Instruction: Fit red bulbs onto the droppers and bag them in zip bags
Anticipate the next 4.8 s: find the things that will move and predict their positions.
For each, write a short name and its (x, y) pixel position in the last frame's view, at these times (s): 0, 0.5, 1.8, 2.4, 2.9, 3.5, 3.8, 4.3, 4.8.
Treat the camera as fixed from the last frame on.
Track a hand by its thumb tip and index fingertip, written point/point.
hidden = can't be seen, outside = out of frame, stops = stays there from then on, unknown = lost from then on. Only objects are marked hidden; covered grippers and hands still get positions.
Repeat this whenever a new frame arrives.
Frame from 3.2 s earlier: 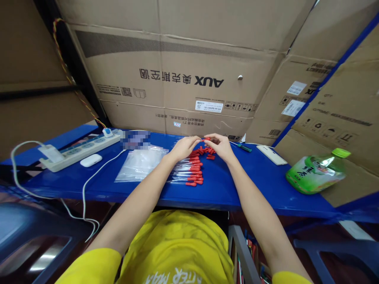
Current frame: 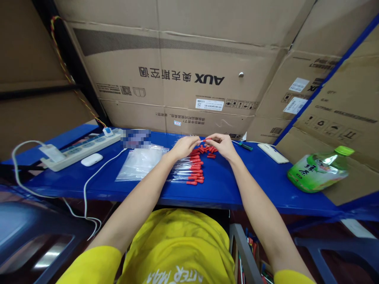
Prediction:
red rubber bulb: (206, 141) (205, 142) (205, 141) (205, 142) (205, 143) (205, 139) (206, 138) (196, 141) (194, 145)
clear glass dropper tube: (200, 141) (200, 142) (199, 142) (200, 142) (200, 143) (200, 140) (199, 138) (189, 139) (187, 142)
left hand: (201, 142)/(199, 147) (201, 142)/(199, 148) (201, 142)/(199, 144) (201, 143)/(200, 147) (202, 144)/(200, 148) (203, 141)/(201, 146) (204, 139)/(201, 138) (169, 121)/(175, 128) (169, 120)/(170, 132)
right hand: (205, 141)/(206, 141) (206, 142)/(205, 142) (204, 142)/(205, 141) (205, 143)/(206, 142) (205, 144)/(205, 143) (205, 140)/(206, 140) (207, 138)/(209, 137) (195, 144)/(196, 141) (193, 145)/(197, 152)

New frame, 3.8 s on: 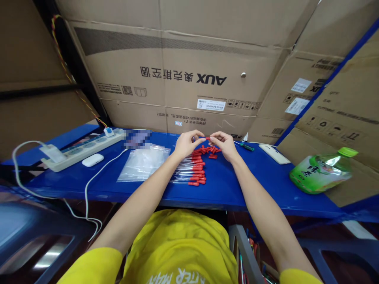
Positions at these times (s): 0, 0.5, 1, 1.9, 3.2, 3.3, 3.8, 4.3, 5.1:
red rubber bulb: (208, 139) (197, 142) (196, 145) stops
clear glass dropper tube: (201, 138) (191, 139) (188, 142) stops
left hand: (205, 139)/(203, 139) (170, 122)/(176, 129) (170, 121)/(172, 132) (173, 118)/(174, 131) (171, 117)/(172, 131) (171, 117)/(172, 131) (172, 118)/(174, 131) (174, 119)/(175, 131) (169, 121)/(172, 133)
right hand: (209, 138)/(210, 138) (196, 145)/(197, 141) (195, 146)/(199, 152) (193, 148)/(196, 154) (193, 147)/(195, 152) (193, 147)/(195, 152) (193, 148)/(197, 154) (194, 148)/(196, 154) (193, 147)/(195, 149)

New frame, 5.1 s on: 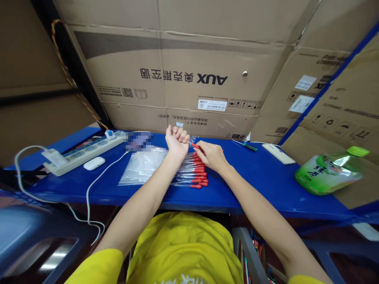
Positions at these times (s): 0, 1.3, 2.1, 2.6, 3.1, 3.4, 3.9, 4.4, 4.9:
clear glass dropper tube: (189, 143) (188, 144) (188, 143) (189, 144) (190, 145) (189, 145) (188, 145) (186, 157) (188, 156)
left hand: (170, 123)/(174, 134) (184, 119)/(176, 132) (184, 117)/(176, 131) (185, 119)/(177, 132) (185, 120)/(178, 132) (182, 122)/(176, 133) (170, 123)/(173, 130) (189, 147)/(189, 147) (188, 145)/(188, 146)
right hand: (195, 149)/(197, 151) (194, 150)/(197, 156) (194, 149)/(197, 154) (194, 150)/(197, 156) (195, 149)/(197, 155) (194, 148)/(196, 154) (201, 147)/(201, 147) (201, 148)/(201, 152) (212, 159)/(213, 158)

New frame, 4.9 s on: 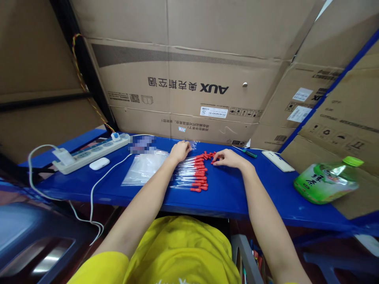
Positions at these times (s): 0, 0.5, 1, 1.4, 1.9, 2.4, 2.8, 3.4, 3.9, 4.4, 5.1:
red rubber bulb: (213, 162) (213, 162) (213, 161) (212, 161) (212, 147) stops
clear glass dropper tube: (191, 147) (195, 143) (198, 144) (200, 146) (202, 145) (203, 145) (204, 146) (203, 148) (204, 147) stops
left hand: (190, 149)/(190, 150) (197, 145)/(195, 148) (200, 146)/(196, 151) (202, 148)/(199, 154) (204, 147)/(203, 152) (205, 147)/(202, 152) (205, 148)/(202, 153) (205, 149)/(203, 153) (205, 148)/(204, 150) (205, 147)/(205, 149) (206, 147)/(206, 149)
right hand: (212, 164)/(213, 163) (213, 165)/(211, 164) (214, 164)/(209, 161) (215, 164)/(212, 161) (212, 152)/(209, 149) (209, 147)/(208, 146) stops

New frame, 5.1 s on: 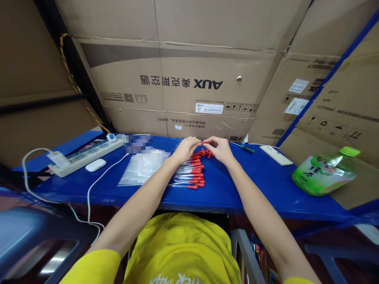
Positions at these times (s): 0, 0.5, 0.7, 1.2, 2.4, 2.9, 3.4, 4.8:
red rubber bulb: (206, 143) (208, 142) (208, 142) (208, 142) (206, 145) (207, 143) (208, 143) (198, 155)
clear glass dropper tube: (200, 142) (201, 143) (201, 143) (201, 142) (201, 145) (201, 143) (202, 143) (186, 158)
left hand: (202, 144)/(203, 146) (200, 146)/(202, 150) (200, 145)/(200, 150) (200, 145)/(200, 148) (202, 146)/(200, 152) (202, 145)/(201, 147) (200, 144)/(200, 149) (186, 149)/(186, 148)
right hand: (203, 145)/(203, 144) (205, 144)/(205, 142) (206, 143)/(206, 142) (206, 144)/(206, 142) (203, 146)/(203, 145) (204, 145)/(204, 141) (206, 145)/(206, 143) (195, 155)/(195, 155)

